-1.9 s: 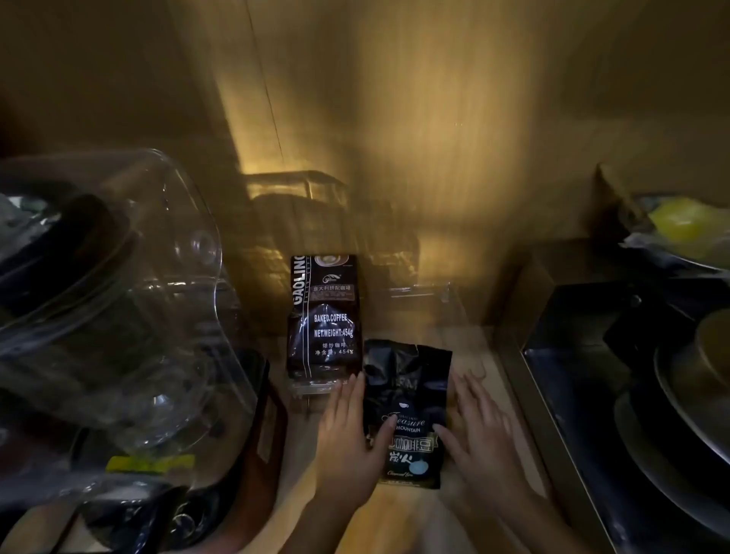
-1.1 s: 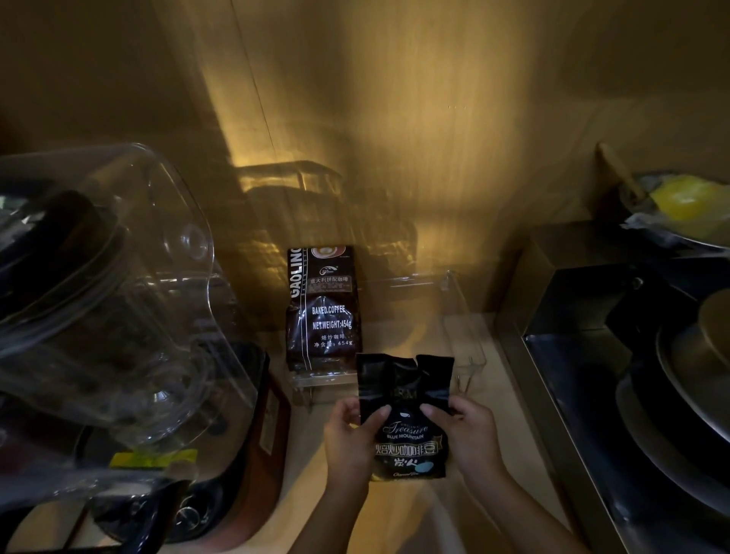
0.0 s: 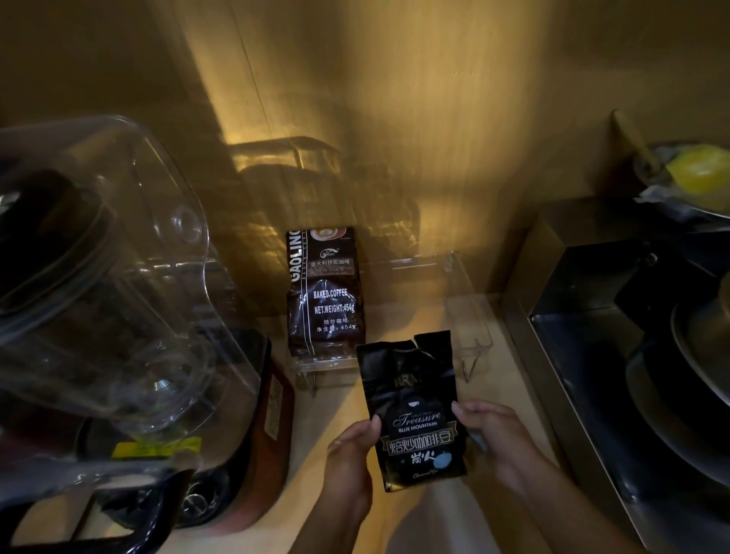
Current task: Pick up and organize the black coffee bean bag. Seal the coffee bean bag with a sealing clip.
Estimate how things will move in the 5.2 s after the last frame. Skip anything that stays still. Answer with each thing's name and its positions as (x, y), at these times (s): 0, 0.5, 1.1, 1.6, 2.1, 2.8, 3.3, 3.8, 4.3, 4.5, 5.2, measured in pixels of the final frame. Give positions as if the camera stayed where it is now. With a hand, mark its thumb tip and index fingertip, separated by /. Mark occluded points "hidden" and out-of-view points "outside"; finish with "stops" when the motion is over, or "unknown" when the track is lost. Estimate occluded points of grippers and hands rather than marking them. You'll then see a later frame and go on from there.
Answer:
black coffee bean bag: (413, 411) (413, 420) (414, 440) (414, 447) (416, 443) (414, 446) (417, 460) (417, 468) (416, 455) (419, 461) (412, 464)
left hand: (385, 423)/(393, 428) (379, 391)/(376, 382) (380, 410)/(378, 415) (407, 428)/(405, 421) (385, 420)/(381, 432) (385, 438)/(386, 423) (391, 430)/(397, 420) (408, 425)/(409, 426) (380, 423)/(380, 428) (399, 437)/(400, 423) (394, 412)/(378, 422)
right hand: (447, 409)/(447, 412) (438, 376)/(438, 368) (439, 403)/(437, 400) (420, 427)/(417, 417) (442, 419)/(439, 419) (452, 418)/(454, 387) (452, 427)/(442, 423) (426, 434)/(422, 441) (450, 416)/(451, 415) (445, 419)/(445, 417) (425, 412)/(444, 422)

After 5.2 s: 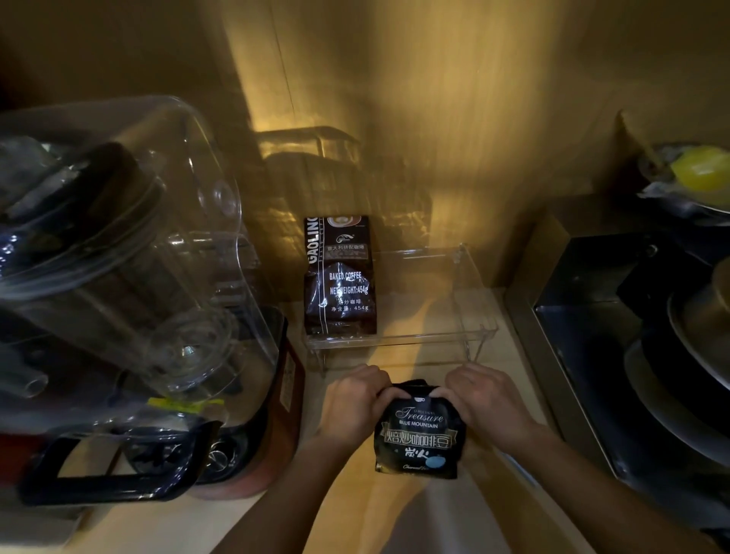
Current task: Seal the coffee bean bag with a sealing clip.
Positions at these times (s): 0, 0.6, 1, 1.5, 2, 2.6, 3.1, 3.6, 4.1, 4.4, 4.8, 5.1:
light blue sealing clip: (517, 466) (517, 466) (517, 466) (517, 466) (494, 434) (481, 379) (478, 397) (483, 390) (502, 379) (489, 386) (471, 379) (453, 385)
left hand: (403, 387)/(388, 395) (383, 384)/(388, 387) (383, 375)/(386, 379) (438, 372)/(442, 375) (431, 375)/(437, 368) (450, 380)/(447, 368) (438, 371)/(440, 378) (428, 364)/(429, 377) (430, 383)/(435, 375) (429, 377)/(433, 375) (433, 377)/(433, 379) (427, 374)/(428, 381)
right hand: (433, 387)/(450, 397) (428, 394)/(425, 388) (439, 367)/(456, 386) (452, 375)/(460, 378) (493, 437)/(492, 431) (488, 389)/(484, 388) (483, 404)/(486, 402) (480, 399)/(486, 397) (509, 400)/(513, 393) (492, 406)/(496, 397) (483, 393)/(475, 369) (463, 398)/(458, 382)

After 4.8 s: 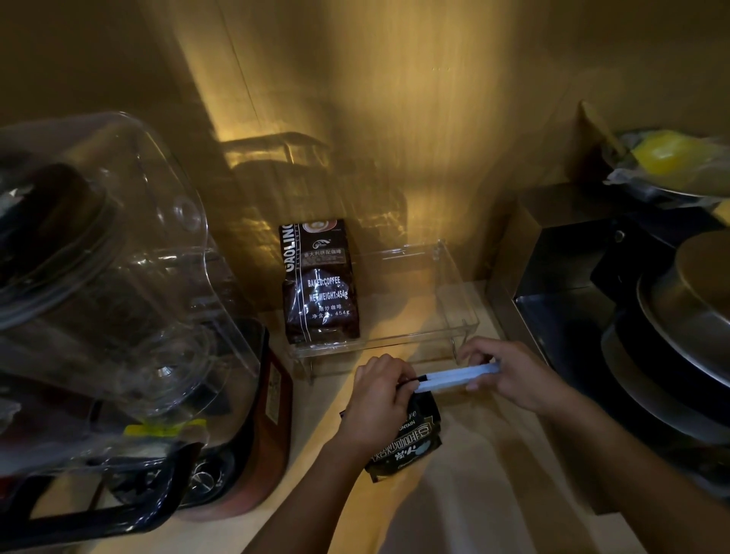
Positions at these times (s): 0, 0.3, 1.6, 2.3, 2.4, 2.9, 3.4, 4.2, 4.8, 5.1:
black coffee bean bag: (400, 434) (397, 436) (382, 430) (389, 430) (387, 430) (398, 433) (402, 439) (412, 429) (431, 421) (432, 421)
light blue sealing clip: (452, 377) (435, 386) (406, 390) (382, 399) (381, 401) (395, 396) (395, 403) (403, 396) (418, 391) (422, 387)
left hand: (417, 378)/(417, 379) (411, 374)/(412, 381) (403, 386)/(406, 390) (410, 391)/(414, 394) (410, 389)/(415, 393) (381, 381)/(380, 388) (394, 401)/(387, 380) (394, 393)/(390, 383) (412, 387)/(403, 376) (405, 384)/(396, 377)
right hand: (467, 389)/(458, 366) (448, 395)/(442, 380) (441, 397)/(439, 385) (417, 403)/(414, 392) (414, 402)/(411, 392) (422, 399)/(422, 389) (427, 406)/(430, 398) (426, 390)/(429, 382) (444, 392)/(445, 384) (426, 385)/(423, 370)

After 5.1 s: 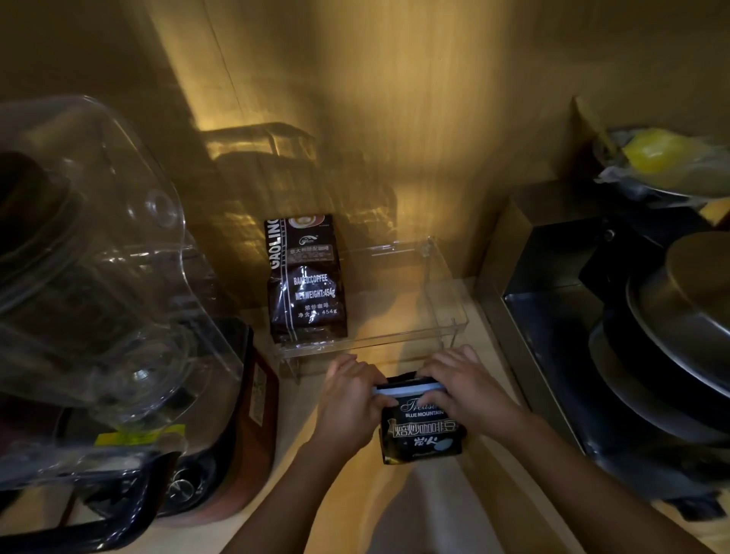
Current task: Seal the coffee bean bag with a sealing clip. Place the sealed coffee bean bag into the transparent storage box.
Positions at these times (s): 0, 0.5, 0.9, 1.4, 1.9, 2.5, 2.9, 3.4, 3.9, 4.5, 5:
black coffee bean bag: (421, 423) (419, 423) (420, 424) (422, 415) (421, 424) (431, 419) (434, 413) (428, 407) (429, 392) (405, 247) (405, 255)
light blue sealing clip: (411, 388) (411, 385) (422, 386) (423, 387) (418, 384) (429, 388) (428, 382) (422, 374) (422, 352) (395, 204) (395, 219)
left hand: (393, 385)/(385, 378) (389, 387)/(382, 380) (388, 388)/(383, 384) (387, 384)/(385, 391) (390, 396)/(385, 393) (423, 390)/(418, 383) (423, 384)/(420, 372) (397, 399)/(383, 394) (391, 385)/(395, 391) (370, 237)/(368, 249) (394, 267)/(371, 260)
right hand: (415, 385)/(412, 370) (403, 387)/(399, 371) (395, 389)/(387, 375) (410, 409)/(405, 398) (395, 395)/(388, 376) (435, 386)/(435, 379) (438, 385)/(435, 376) (446, 392)/(465, 370) (464, 385)/(474, 396) (436, 231)/(444, 234) (419, 280)/(438, 254)

